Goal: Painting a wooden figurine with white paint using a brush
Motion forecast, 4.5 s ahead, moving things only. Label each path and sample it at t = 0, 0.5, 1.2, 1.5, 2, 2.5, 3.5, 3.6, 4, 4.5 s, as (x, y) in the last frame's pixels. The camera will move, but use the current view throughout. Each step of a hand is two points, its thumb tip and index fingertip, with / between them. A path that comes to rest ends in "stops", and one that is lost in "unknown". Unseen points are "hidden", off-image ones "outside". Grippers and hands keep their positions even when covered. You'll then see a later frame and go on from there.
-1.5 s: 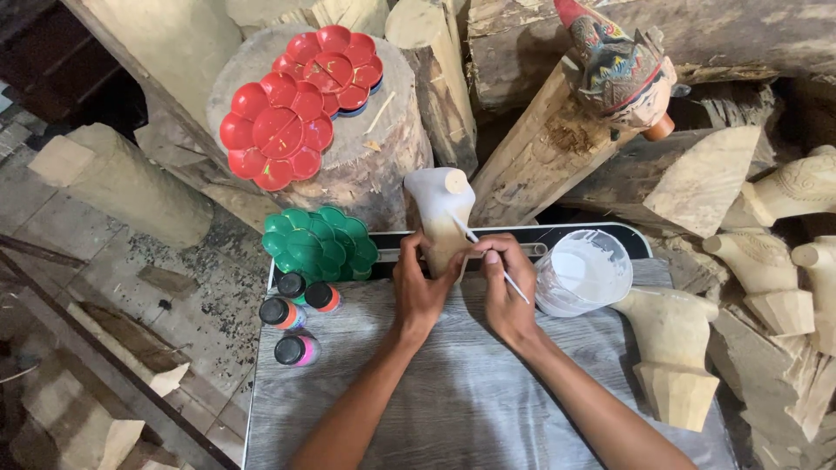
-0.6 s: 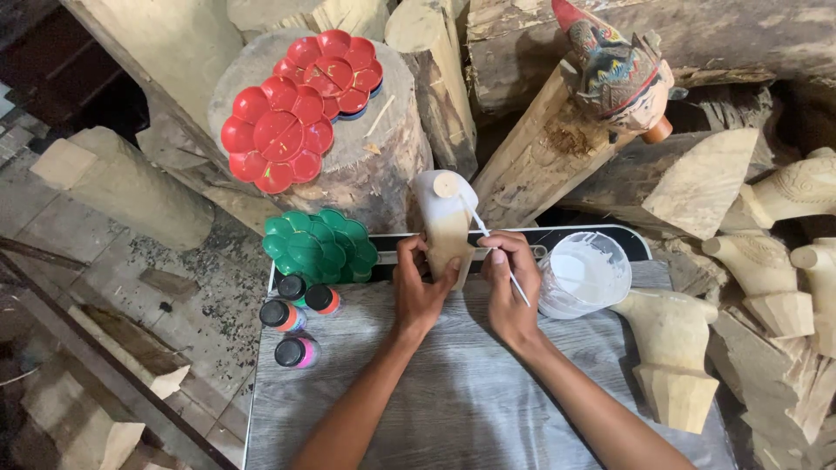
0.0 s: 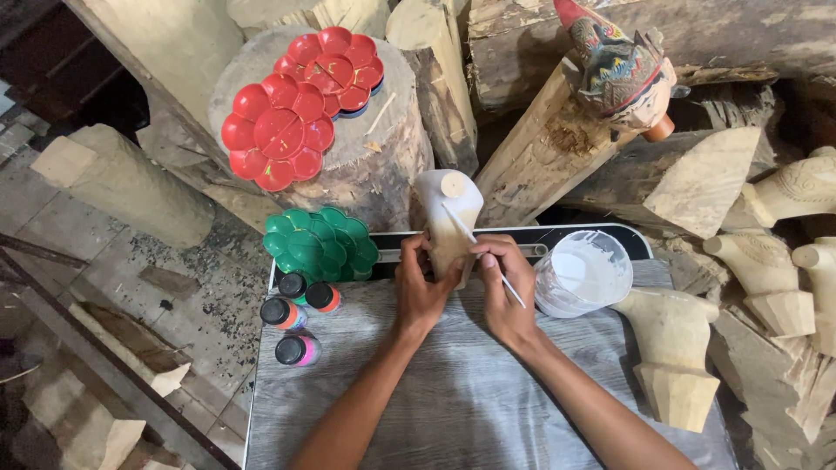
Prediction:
thin white paintbrush: (483, 255) (493, 257) (493, 257) (486, 256) (497, 256) (490, 256) (505, 253) (501, 252) (487, 261) (505, 255)
right hand: (490, 251)/(471, 249) (497, 250)/(477, 248) (498, 253)/(479, 249) (492, 254)/(474, 252) (504, 253)/(486, 250) (498, 254)/(480, 252) (511, 246)/(491, 241) (509, 248)/(489, 244) (491, 257)/(472, 255) (513, 248)/(493, 244)

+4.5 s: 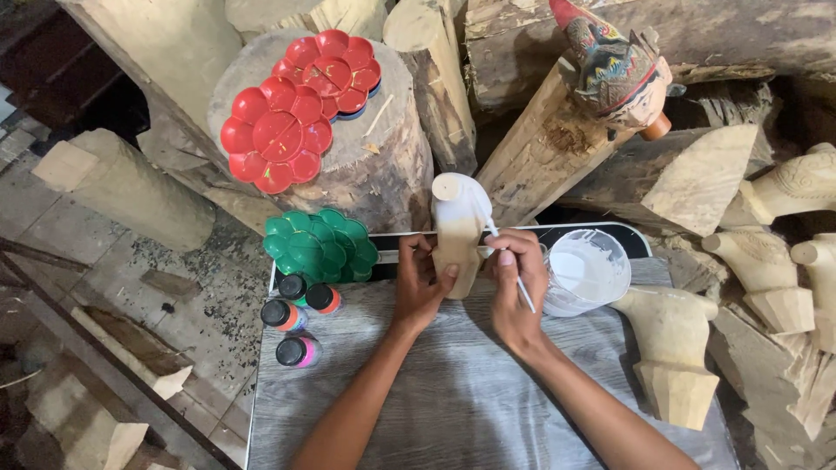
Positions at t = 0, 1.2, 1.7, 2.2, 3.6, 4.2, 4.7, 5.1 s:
partly white-painted wooden torso figurine: (458, 227) (439, 220) (438, 219) (439, 220) (478, 274) (466, 278) (471, 274) (470, 271)
thin white paintbrush: (504, 255) (497, 255) (497, 252) (498, 259) (605, 255) (601, 261) (602, 261) (655, 230)
left hand: (453, 264)/(429, 252) (453, 259)/(412, 248) (453, 258)/(411, 248) (458, 258)/(413, 248) (477, 325)/(443, 273) (484, 326)/(440, 263) (471, 321)/(440, 255) (462, 323)/(465, 282)
right hand: (512, 248)/(491, 244) (501, 248)/(482, 250) (506, 246)/(484, 247) (502, 248)/(481, 251) (590, 268)/(589, 267) (587, 273)/(587, 267) (593, 273)/(589, 269) (646, 224)/(630, 254)

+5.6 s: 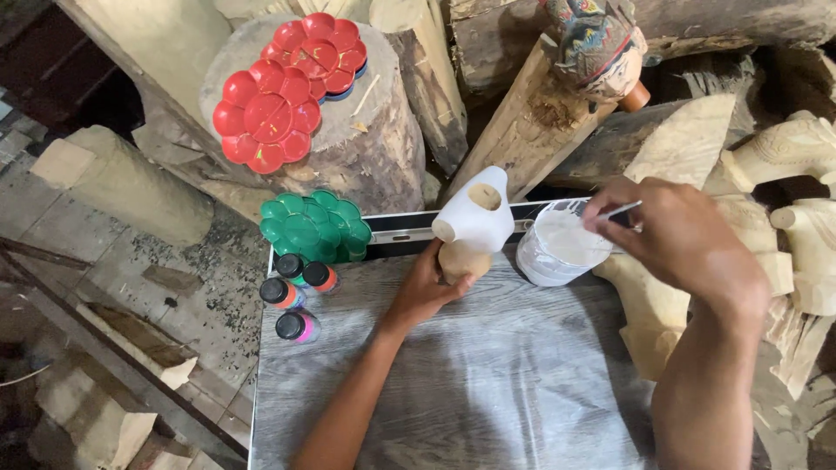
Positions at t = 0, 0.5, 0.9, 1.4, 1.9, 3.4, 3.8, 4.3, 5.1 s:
partly white-painted wooden torso figurine: (469, 230) (464, 217) (456, 216) (449, 206) (448, 203) (435, 195) (438, 196) (437, 205) (432, 218)
thin white paintbrush: (609, 215) (664, 192) (624, 235) (640, 202) (511, 283) (474, 251) (477, 256) (486, 267) (501, 282)
left hand: (473, 278)/(464, 238) (465, 262)/(455, 225) (457, 256)/(451, 224) (457, 254)/(443, 216) (463, 253)/(436, 210) (452, 241)/(429, 209) (452, 244)/(427, 211) (447, 253)/(416, 205) (457, 270)/(435, 230)
right hand: (589, 226)/(585, 225) (641, 181)/(648, 196) (589, 242)/(600, 236) (621, 193)/(625, 198) (501, 287)/(507, 277) (467, 251)/(465, 245) (470, 254)/(469, 249) (482, 270)/(479, 263) (495, 285)/(491, 278)

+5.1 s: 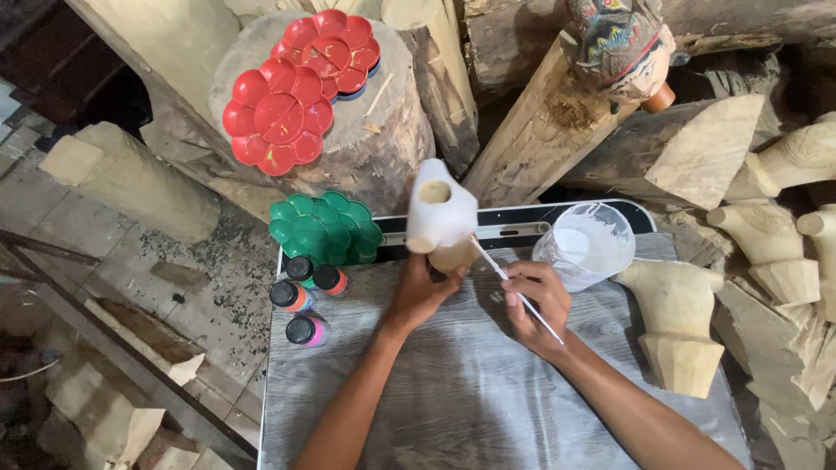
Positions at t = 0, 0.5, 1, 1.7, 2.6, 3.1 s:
thin white paintbrush: (516, 290) (509, 286) (509, 281) (512, 272) (511, 273) (498, 278)
left hand: (468, 274)/(446, 233) (458, 267)/(439, 222) (461, 263)/(434, 216) (457, 255)/(430, 215) (470, 251)/(417, 213) (473, 255)/(420, 216)
right hand: (510, 293)/(505, 285) (503, 287)/(501, 280) (503, 280)/(498, 273) (511, 270)/(507, 266) (508, 272)/(502, 268) (492, 276)/(487, 270)

